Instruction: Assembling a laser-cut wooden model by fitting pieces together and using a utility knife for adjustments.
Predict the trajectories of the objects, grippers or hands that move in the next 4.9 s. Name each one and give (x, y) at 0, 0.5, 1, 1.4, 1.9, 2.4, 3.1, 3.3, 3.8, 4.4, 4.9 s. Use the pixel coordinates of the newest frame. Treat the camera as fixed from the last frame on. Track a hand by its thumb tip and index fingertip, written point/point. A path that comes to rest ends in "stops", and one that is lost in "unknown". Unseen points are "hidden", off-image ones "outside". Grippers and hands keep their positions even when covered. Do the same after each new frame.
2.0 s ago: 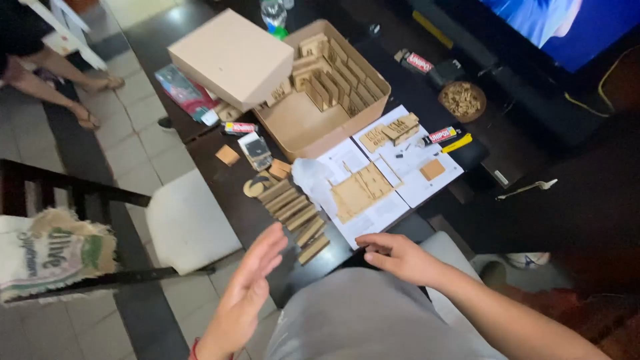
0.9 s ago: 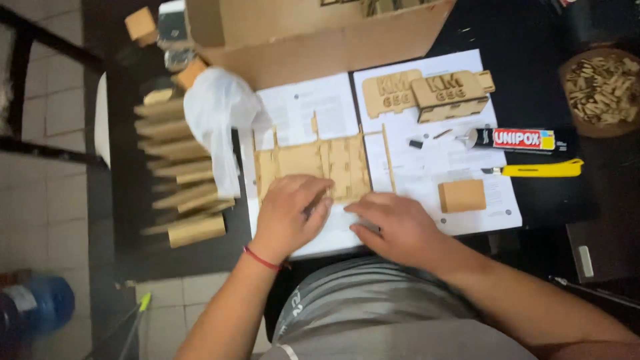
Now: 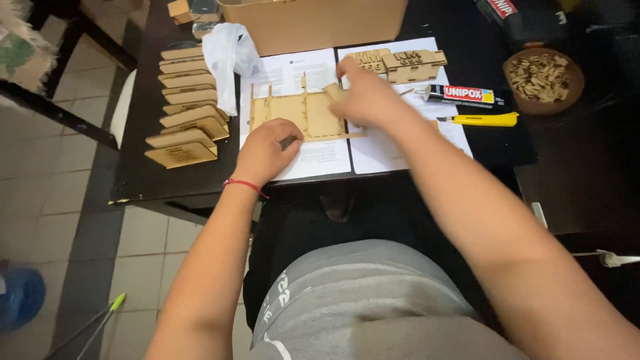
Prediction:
slotted wooden strip: (335, 93) (341, 73) (309, 62) (309, 62) (317, 67) (329, 62) (346, 63) (339, 59) (341, 56) (336, 59) (334, 60)
left hand: (294, 143)/(301, 142) (299, 141)/(301, 138) (299, 137)/(301, 133) (312, 131)/(318, 93) (303, 79)/(308, 66) (322, 76)/(322, 68) (331, 81)/(341, 71) (323, 80)/(337, 68) (330, 76)/(333, 65) (323, 77)/(335, 64) (324, 76)/(339, 67)
right hand: (337, 109)/(337, 82) (352, 90)/(342, 56) (327, 72)/(314, 41) (360, 167)/(350, 151) (357, 142)/(352, 126) (424, 93)/(421, 79) (383, 83)/(378, 73) (353, 86)/(348, 77) (344, 78)/(346, 78) (338, 79)/(337, 77) (335, 79)/(336, 83)

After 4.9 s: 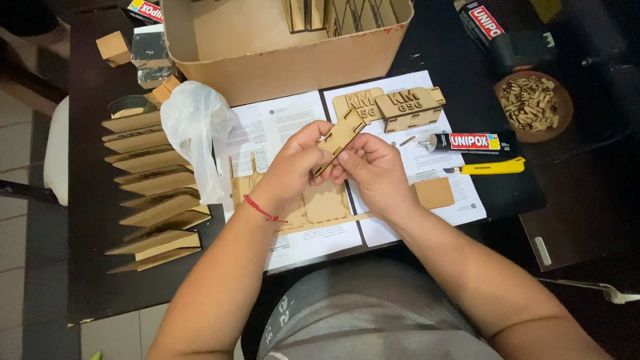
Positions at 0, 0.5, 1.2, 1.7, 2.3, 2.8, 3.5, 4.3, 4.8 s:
slotted wooden strip: (339, 138) (327, 121) (331, 132) (336, 134) (340, 155) (346, 149) (377, 183) (330, 148) (329, 158)
left hand: (329, 158)/(344, 142) (324, 147)/(329, 126) (328, 147)/(322, 138) (329, 150)/(321, 142) (310, 171)/(326, 148) (303, 148)/(314, 135) (331, 180)/(333, 175) (311, 242)/(299, 173) (312, 238)/(294, 182)
right hand: (339, 153)/(340, 156) (344, 157)/(342, 158) (555, 98)/(556, 105) (553, 106)/(551, 109) (371, 158)/(364, 119) (376, 151)/(370, 129) (399, 191)/(395, 147) (330, 152)/(332, 138) (368, 178)/(360, 153)

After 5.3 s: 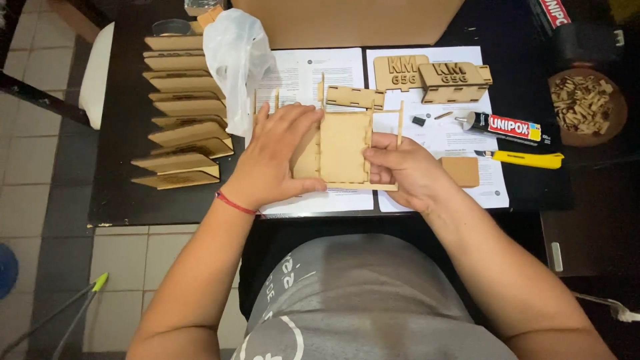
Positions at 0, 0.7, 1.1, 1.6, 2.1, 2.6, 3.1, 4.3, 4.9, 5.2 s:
laser-cut wooden sheet frame: (322, 148) (323, 142) (327, 140) (320, 135) (351, 111) (421, 90) (387, 76) (386, 99) (392, 104) (394, 106)
rounded wooden panel with tabs: (344, 147) (339, 145) (341, 143) (328, 141) (312, 159) (319, 125) hidden hidden hidden hidden
slotted wooden strip: hidden hidden hidden hidden hidden (340, 58) (297, 96) (322, 116) (321, 121) (324, 125)
rounded wooden panel with tabs: hidden hidden hidden hidden hidden (389, 79) (348, 86) (359, 105) (364, 109) (369, 110)
left hand: (333, 190)/(322, 116) (320, 130)/(325, 111) (318, 124)/(326, 109) (308, 121)/(319, 107) (286, 139)/(298, 119) (311, 105)/(303, 72) (299, 107)/(304, 110) (310, 94)/(327, 96) (328, 105)/(328, 104) (327, 109)/(332, 96)
right hand: (358, 153)/(347, 142) (349, 151)/(343, 136) (351, 150)/(345, 138) (358, 149)/(350, 137) (401, 144)/(396, 125) (476, 130)/(470, 107) (565, 80)/(477, 54) (366, 116)/(366, 104) (369, 118)/(367, 112) (382, 115)/(376, 109)

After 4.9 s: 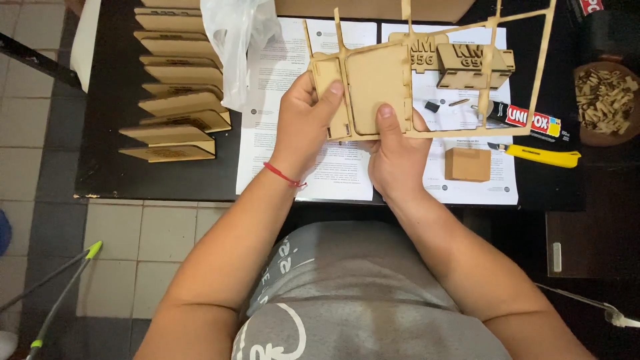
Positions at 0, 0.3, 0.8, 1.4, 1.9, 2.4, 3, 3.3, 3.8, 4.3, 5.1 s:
laser-cut wooden sheet frame: (410, 85) (412, 87) (438, 92) (482, 99) (463, 100) (463, 100) (465, 99) (468, 95) (468, 99) (443, 100) (443, 133)
slotted wooden strip: (331, 98) (334, 102) (333, 115) (312, 93) (299, 128) (312, 152) stops
rounded wooden panel with tabs: (378, 88) (384, 90) (398, 85) (438, 75) (424, 79) (425, 83) (425, 84) (428, 85) (430, 83) (413, 84) hidden
left hand: (339, 81)/(338, 81) (338, 86)/(343, 72) (353, 106)/(343, 72) (294, 73)/(293, 41) (289, 114)/(290, 69) (282, 157)/(299, 111) (333, 151)/(343, 133) (330, 147)/(339, 132) (328, 147)/(342, 135) (336, 140)/(339, 137) outside
right hand: (384, 99)/(381, 93) (398, 96)/(392, 89) (404, 109)/(404, 90) (441, 115)/(450, 92) (433, 114)/(438, 88) (436, 119)/(433, 97) (433, 118)/(427, 97) (439, 121)/(432, 98) (437, 117)/(428, 94) (419, 111)/(407, 102) (400, 116)/(402, 144)

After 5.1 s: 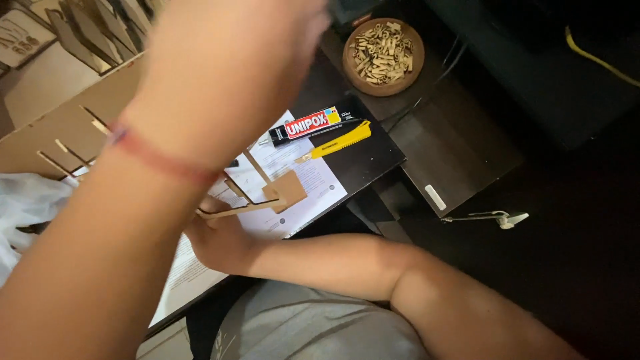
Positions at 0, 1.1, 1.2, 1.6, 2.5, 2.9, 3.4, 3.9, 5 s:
laser-cut wooden sheet frame: (235, 190) (167, 181) (166, 183) (160, 184) (171, 182) (168, 187) (135, 175) (114, 178) (226, 162)
rounded wooden panel with tabs: hidden (41, 254) (34, 259) (12, 274) (48, 252) (40, 254) outside (12, 328) outside
left hand: (281, 21)/(286, 48) (114, 198)/(118, 195) (110, 199)/(116, 193) (86, 204)/(116, 194) (119, 203)/(118, 194) (115, 211)/(99, 185) (86, 213)/(77, 196) (50, 214)/(62, 206) (183, 255)/(211, 240)
right hand: (177, 210)/(201, 226) (166, 209)/(167, 200) (164, 204)/(165, 197) (190, 183)/(159, 189) (172, 208)/(164, 175) (172, 219)/(163, 180) (147, 241)/(159, 169) (159, 276)/(158, 217) (263, 207)/(257, 205)

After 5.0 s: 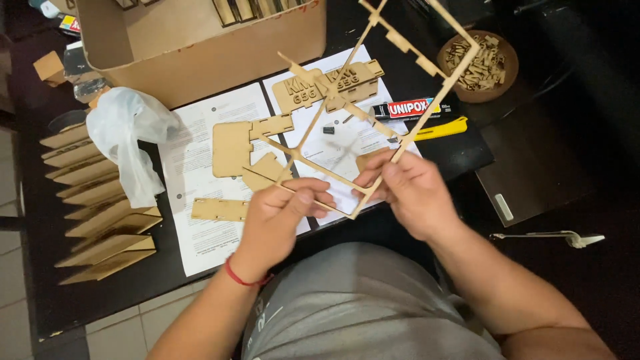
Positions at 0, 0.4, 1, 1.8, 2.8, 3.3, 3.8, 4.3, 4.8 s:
laser-cut wooden sheet frame: (365, 115) (378, 113) (357, 114) (345, 117) (382, 82) (315, 126) (309, 189) (339, 225) (455, 83)
left hand: (309, 190)/(327, 185) (257, 179)/(269, 150) (267, 198)/(281, 167) (246, 186)/(283, 200) (280, 186)/(282, 199) (240, 187)/(250, 190) (248, 111)/(223, 166) (273, 207)/(240, 251) (177, 147)/(193, 197)
right hand: (386, 164)/(370, 165) (408, 153)/(393, 157) (396, 148)/(378, 153) (372, 164)/(354, 167) (408, 135)/(388, 137) (382, 150)/(361, 150) (381, 173)/(363, 162) (422, 210)/(400, 192) (507, 139)/(482, 135)

